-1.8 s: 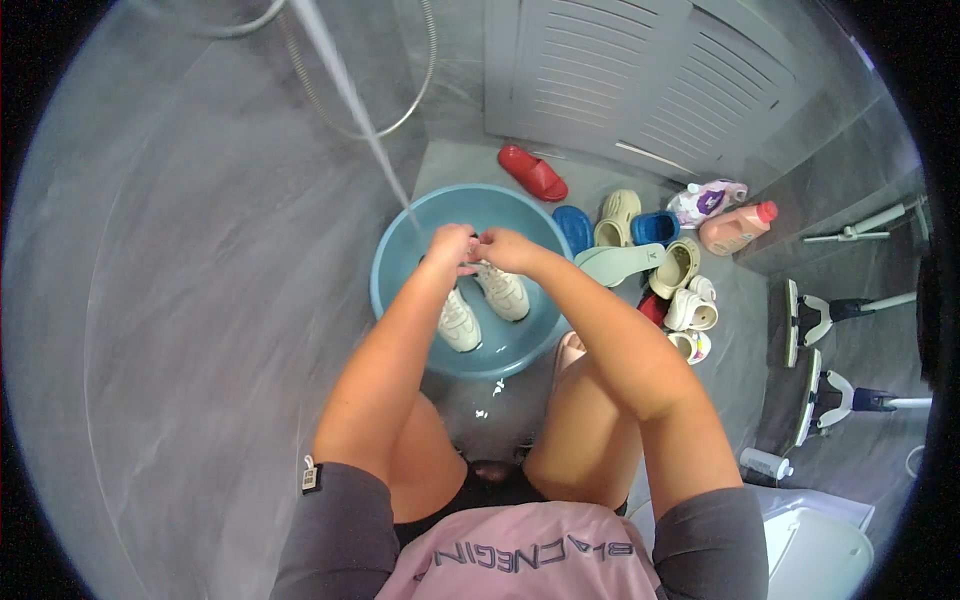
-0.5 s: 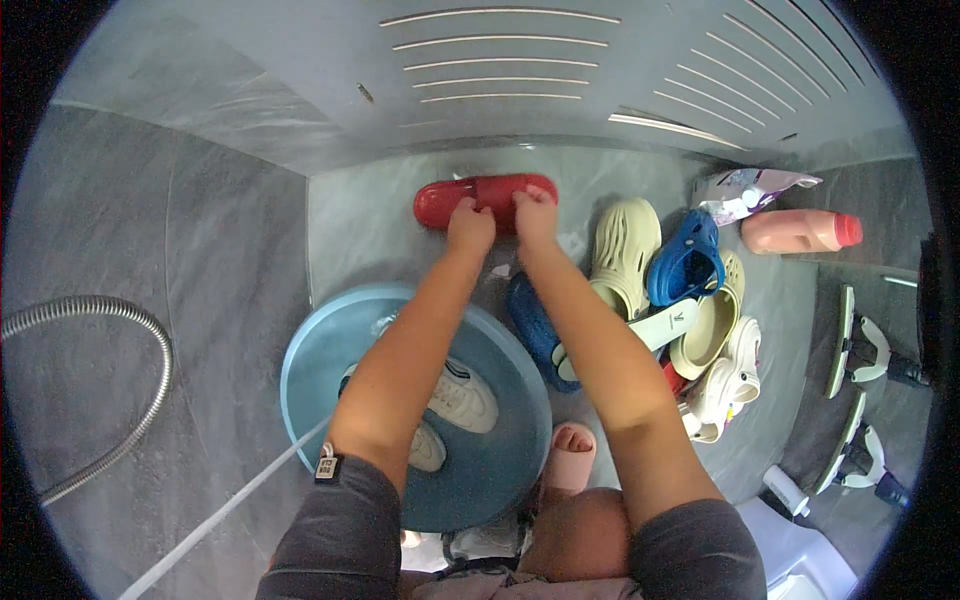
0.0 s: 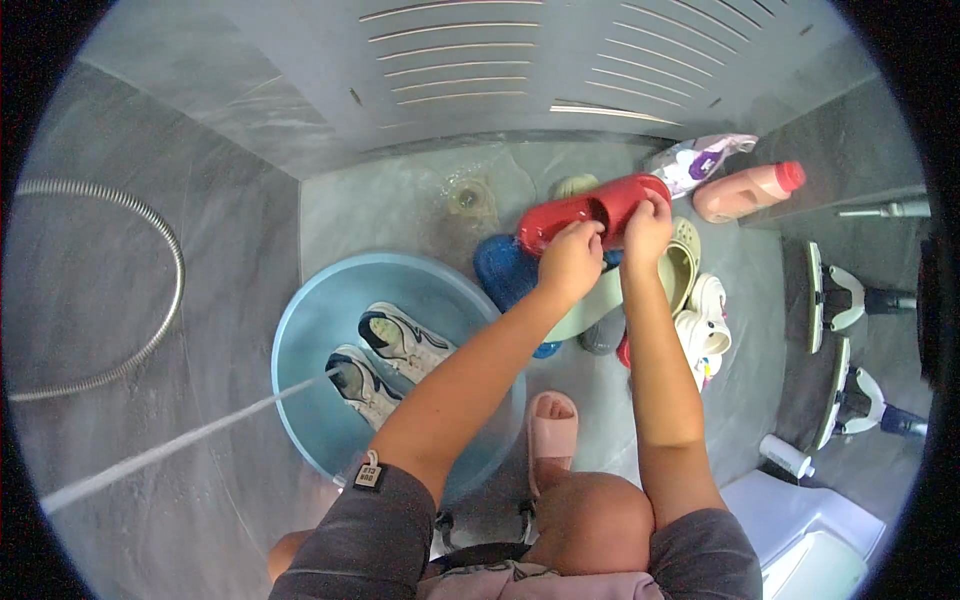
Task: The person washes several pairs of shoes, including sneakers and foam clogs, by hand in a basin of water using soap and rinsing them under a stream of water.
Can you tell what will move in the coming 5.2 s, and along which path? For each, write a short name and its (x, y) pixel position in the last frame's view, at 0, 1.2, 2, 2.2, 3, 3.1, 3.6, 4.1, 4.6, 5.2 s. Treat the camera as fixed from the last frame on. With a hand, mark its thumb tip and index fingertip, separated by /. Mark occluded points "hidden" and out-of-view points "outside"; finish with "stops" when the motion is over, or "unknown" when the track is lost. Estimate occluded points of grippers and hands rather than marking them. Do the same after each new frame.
red slide slipper: (594, 213) (650, 315) stops
small cylindrical drain insert: (468, 196) (468, 196) (468, 196) (468, 196) (465, 197) (464, 196) (464, 192) (460, 193) (465, 190) (481, 182)
left hand: (592, 236)/(593, 224) (510, 248)/(503, 244) (488, 241)/(481, 227) (472, 231)/(460, 210) (473, 228)/(462, 217) (466, 224)/(454, 214) (451, 208)/(446, 206) (452, 205)/(443, 204) (453, 205)/(446, 202) (479, 194)/(473, 179)
right hand: (645, 202)/(643, 192) (536, 238)/(536, 229) (480, 215)/(482, 216) (471, 214)/(479, 220) (471, 217)/(470, 212) (468, 220)/(467, 214) (464, 204)/(466, 206) (462, 206)/(464, 207) (465, 206)/(467, 207) (482, 191)/(485, 181)

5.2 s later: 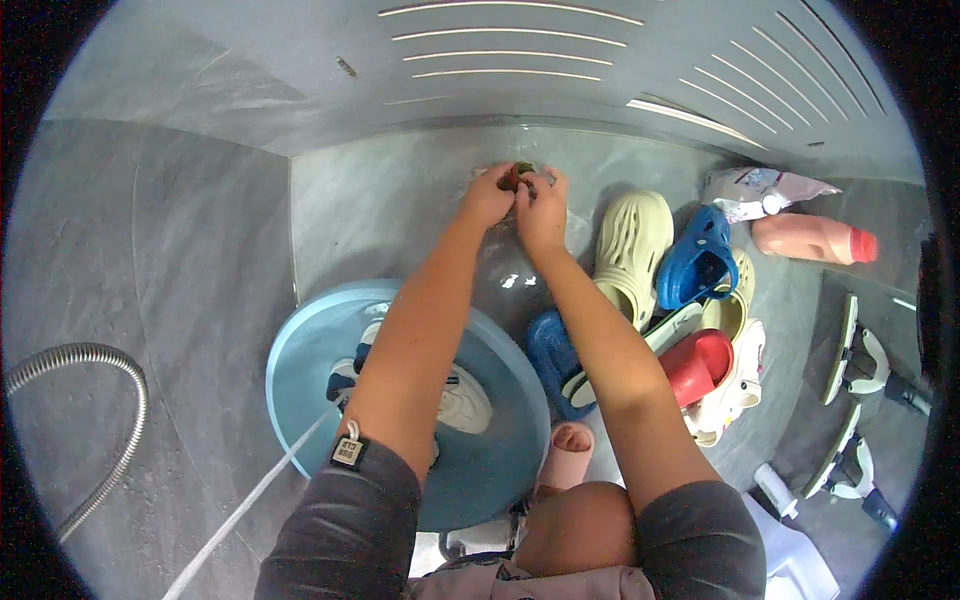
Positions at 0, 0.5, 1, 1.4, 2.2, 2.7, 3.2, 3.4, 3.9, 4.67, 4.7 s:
small cylindrical drain insert: (519, 177) (600, 147) (659, 91) stops
white and navy sneaker: (343, 387) (343, 387) (343, 387) (343, 387) (343, 387) (343, 387) (393, 416) (397, 413) (384, 393) (363, 426) (353, 420)
left hand: (513, 187)/(507, 165) (589, 167)/(583, 132) (658, 124)/(665, 97) (603, 160)/(596, 120) (396, 329)/(387, 300) (357, 458)/(348, 440) (381, 398)/(365, 378) (393, 395)/(377, 385) (342, 376)/(360, 370) (271, 469)/(278, 450) (266, 469)/(274, 449)
right hand: (519, 187)/(524, 174) (598, 169)/(633, 139) (658, 106)/(664, 101) (640, 135)/(645, 135) (536, 239)/(514, 232) (380, 428)/(391, 397) (419, 435)/(431, 398) (419, 434)/(435, 394) (382, 423)/(411, 370) (397, 450)/(438, 392) (388, 439)/(423, 380)

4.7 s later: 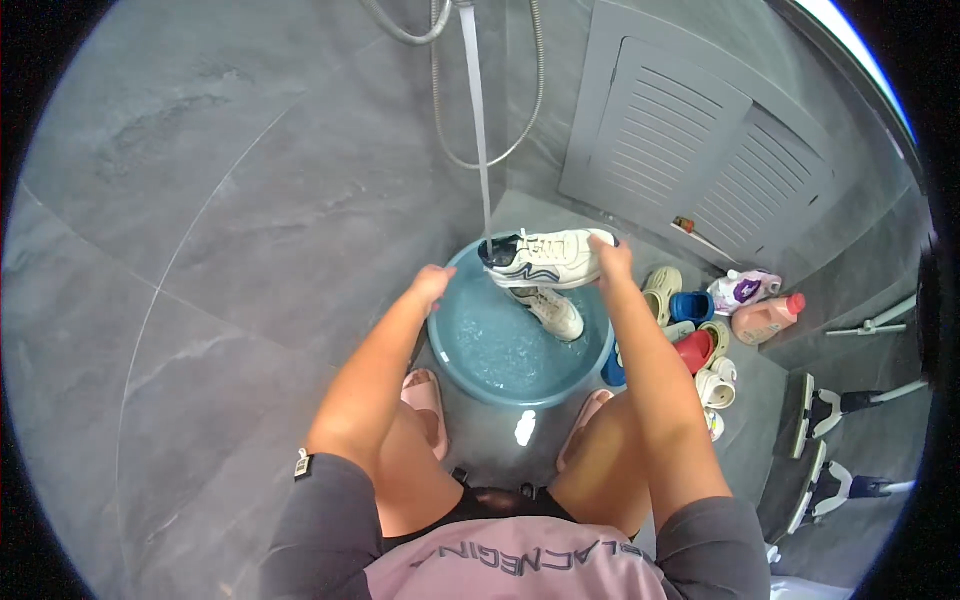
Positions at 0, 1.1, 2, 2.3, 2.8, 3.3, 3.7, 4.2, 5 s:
white and navy sneaker: (546, 258) (519, 258) (503, 256) (482, 270) (477, 274) (483, 264) (493, 266) (493, 264) (486, 258)
left hand: (456, 266)/(452, 273) (474, 223)/(463, 229) (466, 224)/(441, 218) (465, 232)/(438, 221) (474, 239)/(449, 222) (472, 231)/(436, 218) (485, 230)/(438, 221) (484, 228)/(438, 228) (473, 229)/(436, 233)
right hand: (593, 234)/(605, 231) (569, 251)/(560, 264) (541, 241)/(539, 250) (513, 214)/(497, 219) (486, 252)/(502, 243) (497, 243)/(506, 245) (510, 241)/(519, 244) (510, 240)/(518, 243) (494, 239)/(494, 243)

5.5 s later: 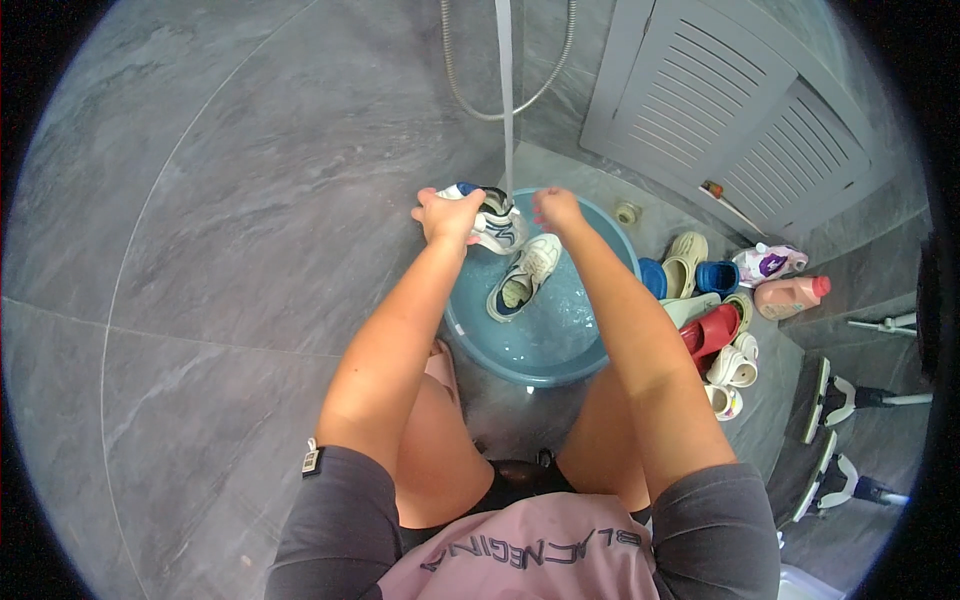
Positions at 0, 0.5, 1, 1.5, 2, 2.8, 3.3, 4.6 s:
white and navy sneaker: (495, 225) (514, 230) (504, 232) (515, 223) (531, 217) (526, 221) (560, 200) (542, 194)
left hand: (480, 195)/(433, 193) (510, 207)/(463, 190) (497, 203)/(452, 188) (485, 183)/(460, 198) (477, 188)/(480, 206) (489, 186)/(466, 200) (495, 198)/(510, 210) (482, 188)/(489, 193)
right hand: (536, 193)/(535, 202) (514, 215)/(532, 209) (523, 215)/(531, 212) (538, 189)/(544, 192) (536, 185)/(545, 188) (542, 190)/(550, 194) (541, 176)/(549, 178) (579, 178)/(597, 164)

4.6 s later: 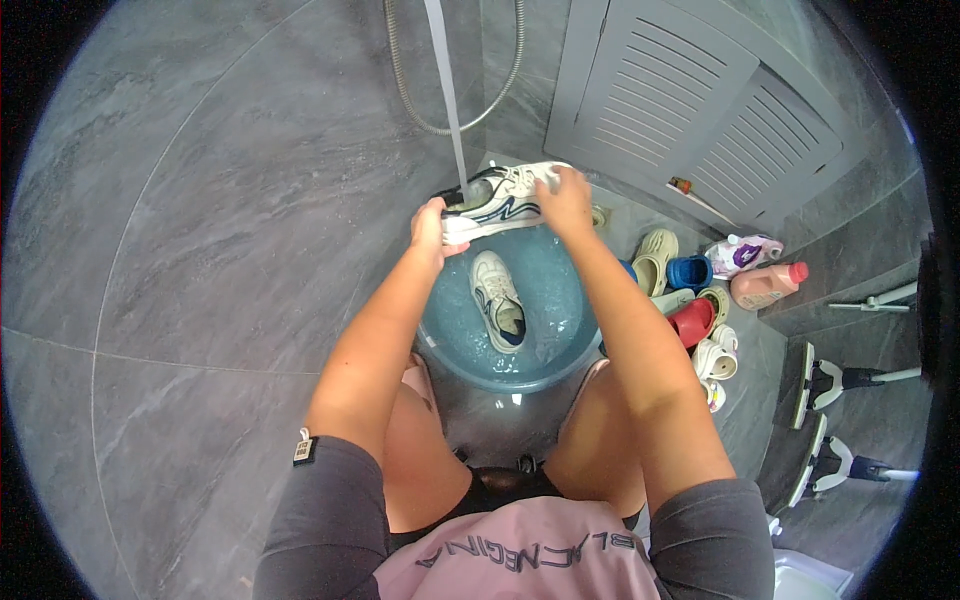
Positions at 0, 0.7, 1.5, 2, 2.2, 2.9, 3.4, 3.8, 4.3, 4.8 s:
white and navy sneaker: (504, 202) (511, 208) (562, 236) (579, 238) (569, 233) (571, 238) (612, 259) (674, 304) (663, 291) (663, 291)
left hand: (445, 201)/(452, 205) (443, 200)/(453, 208) (513, 226)/(518, 242) (518, 233)/(527, 271) (509, 243)/(515, 273) (515, 251)/(516, 277) (591, 265)/(559, 248) (644, 305)/(638, 278) (512, 313)/(502, 293) (489, 321)/(492, 301)
right hand: (539, 184)/(558, 169) (568, 189)/(567, 194) (625, 217)/(630, 223) (648, 204)/(660, 207) (631, 195)/(656, 192) (632, 198)/(657, 202) (689, 263)/(677, 267) (707, 307)/(707, 310) (582, 287)/(584, 282) (513, 354)/(523, 326)

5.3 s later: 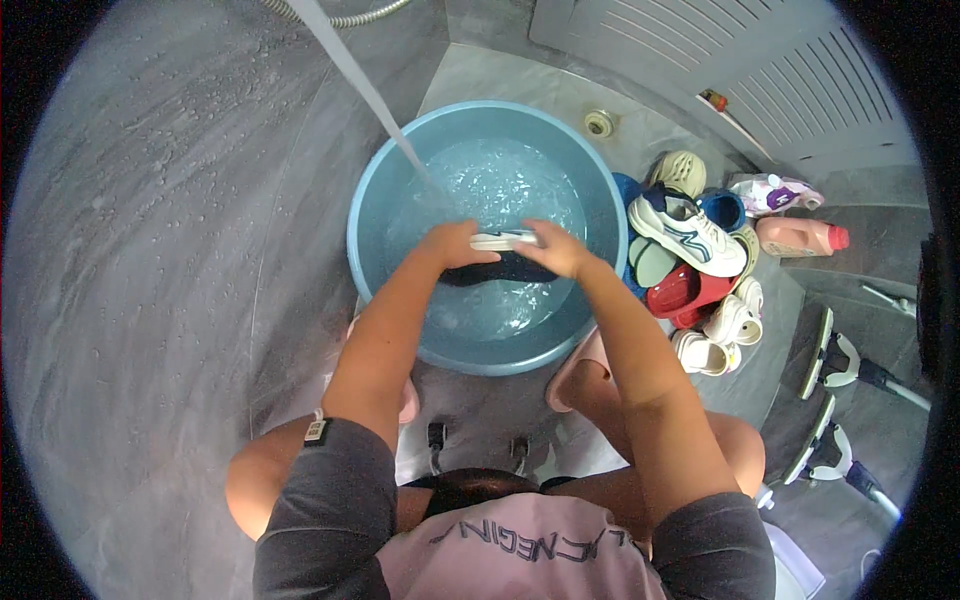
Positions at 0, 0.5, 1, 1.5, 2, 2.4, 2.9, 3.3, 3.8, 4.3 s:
white and navy sneaker: (497, 255) (485, 259) (481, 254) (493, 235) (491, 271) (486, 268) (513, 248) (522, 214) (467, 237) (443, 204)
left hand: (497, 262)/(479, 239) (474, 292)/(484, 236) (473, 279)/(480, 227) (474, 273)/(493, 205) (472, 300)/(475, 242) (471, 288)/(474, 240) (457, 293)/(459, 228) (430, 280)/(439, 197) (369, 217)/(368, 222) (362, 206)/(359, 229)
right hand: (521, 253)/(528, 227) (521, 270)/(505, 223) (512, 242)/(504, 222) (540, 256)/(525, 201) (523, 265)/(517, 242) (516, 260)/(514, 243) (564, 277)/(554, 221) (604, 257)/(598, 173) (563, 204)/(569, 178) (499, 146)/(505, 156)

